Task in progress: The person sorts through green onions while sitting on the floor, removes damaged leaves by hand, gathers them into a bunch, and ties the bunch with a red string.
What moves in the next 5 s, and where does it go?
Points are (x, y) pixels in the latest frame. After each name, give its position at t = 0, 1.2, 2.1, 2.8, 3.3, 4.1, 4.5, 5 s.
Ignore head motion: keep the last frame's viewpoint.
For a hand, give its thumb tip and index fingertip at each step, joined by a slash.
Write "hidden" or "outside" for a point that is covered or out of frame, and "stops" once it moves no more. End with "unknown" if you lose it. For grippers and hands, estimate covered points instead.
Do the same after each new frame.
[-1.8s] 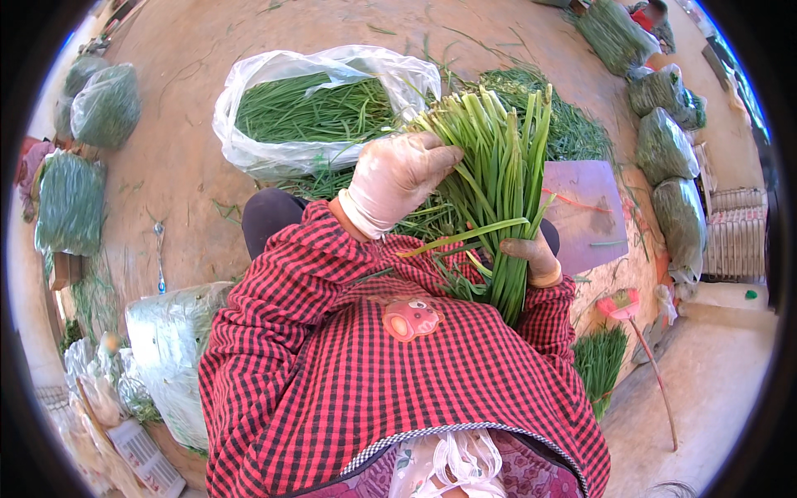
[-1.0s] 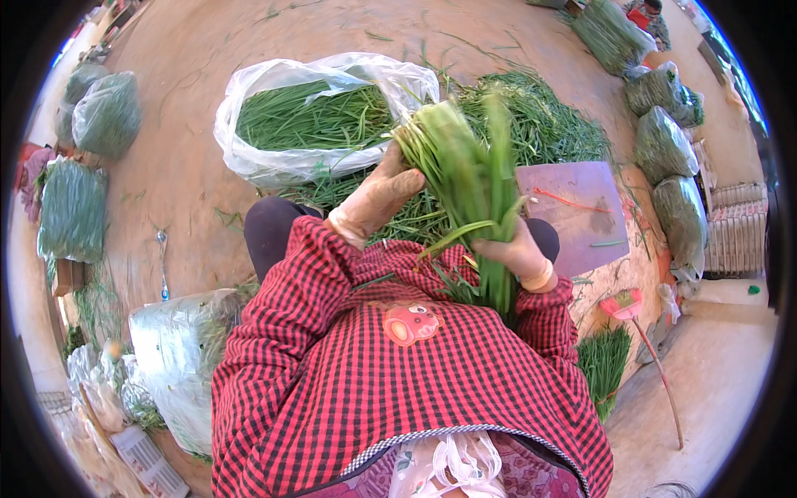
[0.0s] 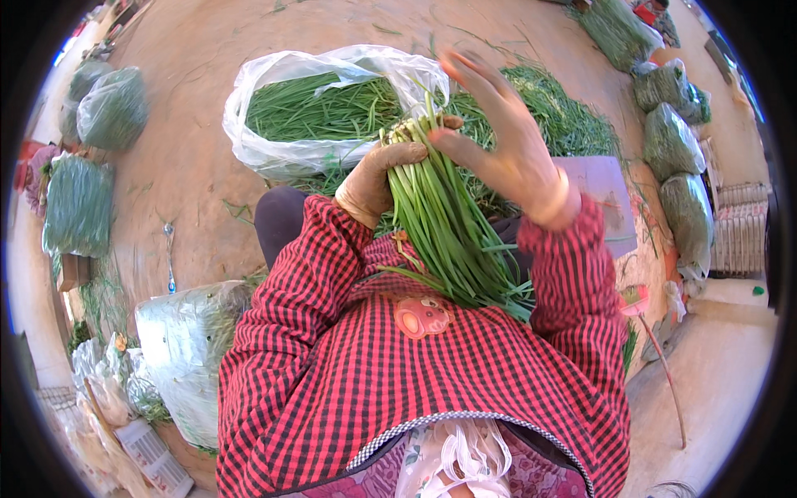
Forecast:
bunch of green onions: (442, 212) (352, 129) (368, 153) (344, 149) (349, 168) (373, 170) (396, 190) (367, 143)
left hand: (420, 145)/(454, 123) (338, 71)/(328, 45) (289, 58)/(298, 48) (272, 82)/(280, 76) (330, 85)/(324, 78) (371, 79)/(368, 72) (438, 135)/(432, 98) (288, 58)/(301, 59)
right hand: (435, 133)/(451, 79) (342, 178)/(370, 74) (447, 171)/(441, 140) (396, 192)/(398, 172) (467, 132)/(467, 120) (430, 134)/(429, 100) (466, 100)/(456, 79) (440, 211)/(432, 201)

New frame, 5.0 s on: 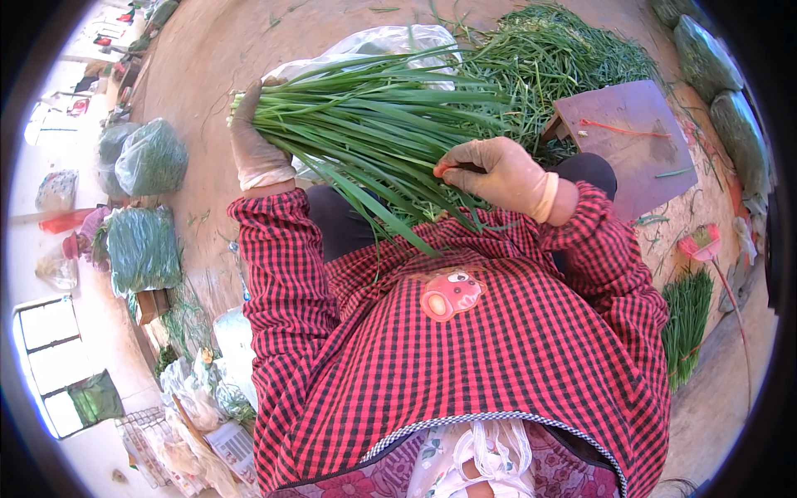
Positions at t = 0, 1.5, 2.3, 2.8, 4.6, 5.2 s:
bunch of green onions: (361, 131) (343, 154) (354, 135) (361, 125) (385, 93) (345, 120)
left hand: (256, 86)/(270, 81) (329, 78)/(315, 72) (289, 58)/(301, 57) (233, 92)/(253, 89) (244, 123)/(266, 107) (262, 88)/(263, 83)
right hand: (448, 178)/(440, 170) (473, 120)/(472, 107) (425, 127)/(417, 109) (423, 207)/(423, 203) (378, 168)/(374, 168) (432, 129)/(412, 105)

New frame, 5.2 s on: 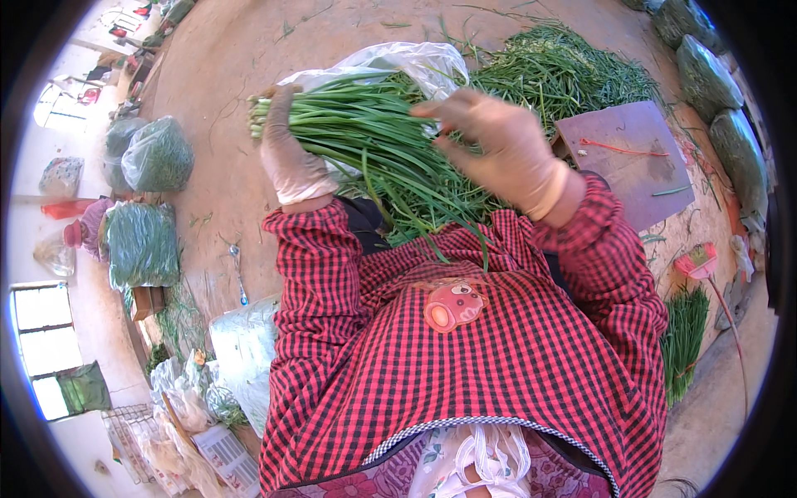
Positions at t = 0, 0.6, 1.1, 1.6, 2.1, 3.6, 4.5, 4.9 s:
bunch of green onions: (361, 131) (342, 126) (482, 140) (569, 144) (469, 151) (409, 164) (401, 102) (394, 105)
left hand: (284, 93)/(284, 88) (306, 75)/(283, 69) (451, 26)/(473, 28) (419, 95)/(429, 85) (500, 40)/(491, 36) (389, 70)/(392, 78) (293, 55)/(300, 60) (276, 67)/(284, 69)
right hand: (444, 145)/(426, 121) (483, 176)/(491, 118) (471, 123)/(468, 75) (648, 101)/(631, 80) (452, 116)/(436, 92) (429, 177)/(439, 165) (508, 158)/(497, 157) (477, 164)/(478, 163)

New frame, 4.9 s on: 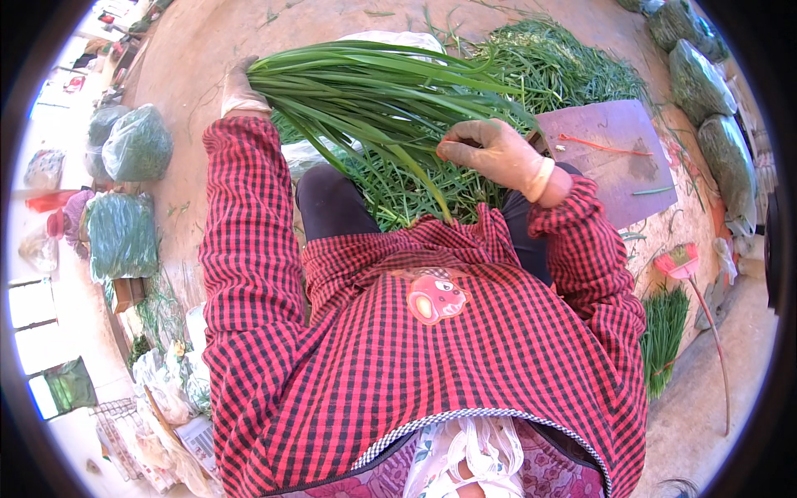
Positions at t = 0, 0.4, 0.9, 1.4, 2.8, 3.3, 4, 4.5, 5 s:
bunch of green onions: (367, 93) (374, 93) (358, 96) (340, 102) (364, 142) (291, 111) (530, 117) (648, 140) (470, 73)
left hand: (250, 55)/(259, 57) (260, 52)/(270, 55) (276, 37)/(271, 42) (338, 31)/(320, 15) (336, 57)/(324, 38) (196, 54)/(189, 50) (593, 70)/outside (429, 186)/(430, 172) (331, 169)/(325, 165)
right hand: (444, 153)/(446, 153) (406, 167)/(416, 155) (405, 147)/(407, 155) (464, 114)/(467, 127) outside (524, 143)/(525, 133) (551, 61)/(554, 4) (653, 139)/(663, 125) (561, 105)/(574, 82)

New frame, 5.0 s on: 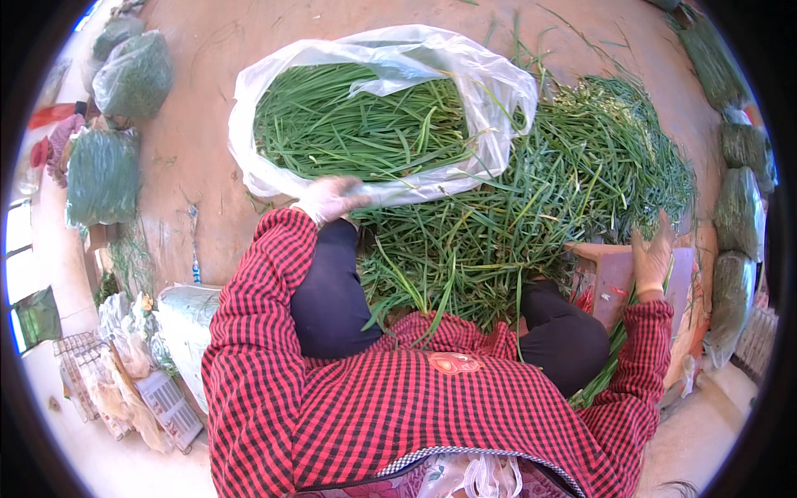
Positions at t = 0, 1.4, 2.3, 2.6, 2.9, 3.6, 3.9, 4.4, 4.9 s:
bunch of green onions: hidden (416, 160) (405, 122) (386, 122) (376, 120) (355, 127) (342, 125) (305, 134) (310, 125)
left hand: (363, 198)/(354, 183) (408, 185)/(407, 135) (415, 153)/(403, 103) (387, 131)/(379, 94) (383, 141)/(368, 96) (375, 126)/(369, 87) (352, 125)/(346, 89) (294, 120)/(283, 95) (333, 118)/(315, 86)
right hand: (632, 231)/(656, 215) (445, 138)/(462, 146) (408, 107)/(421, 91) (475, 120)/(462, 112) (401, 107)/(417, 90) (397, 120)/(412, 74) (401, 111)/(403, 107) (416, 131)/(431, 105) (319, 169)/(331, 103)

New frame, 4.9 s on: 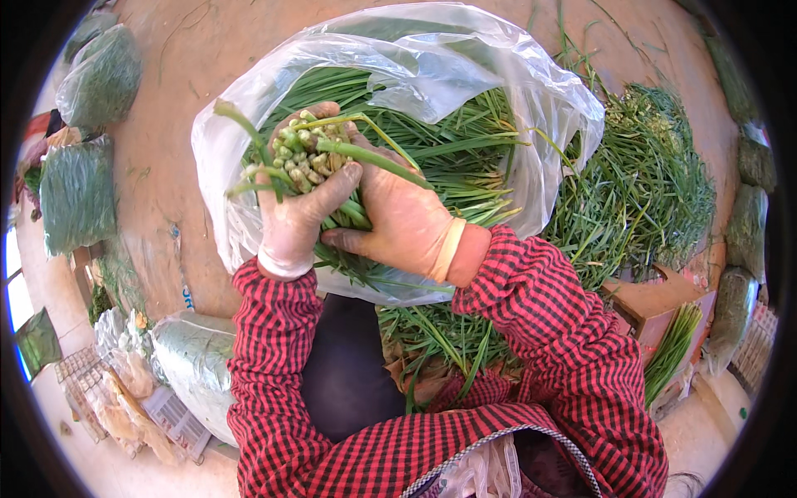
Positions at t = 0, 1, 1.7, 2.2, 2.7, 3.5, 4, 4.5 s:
bunch of green onions: (318, 174) hidden outside (604, 422) (584, 376) (610, 339) (640, 375) (584, 371)

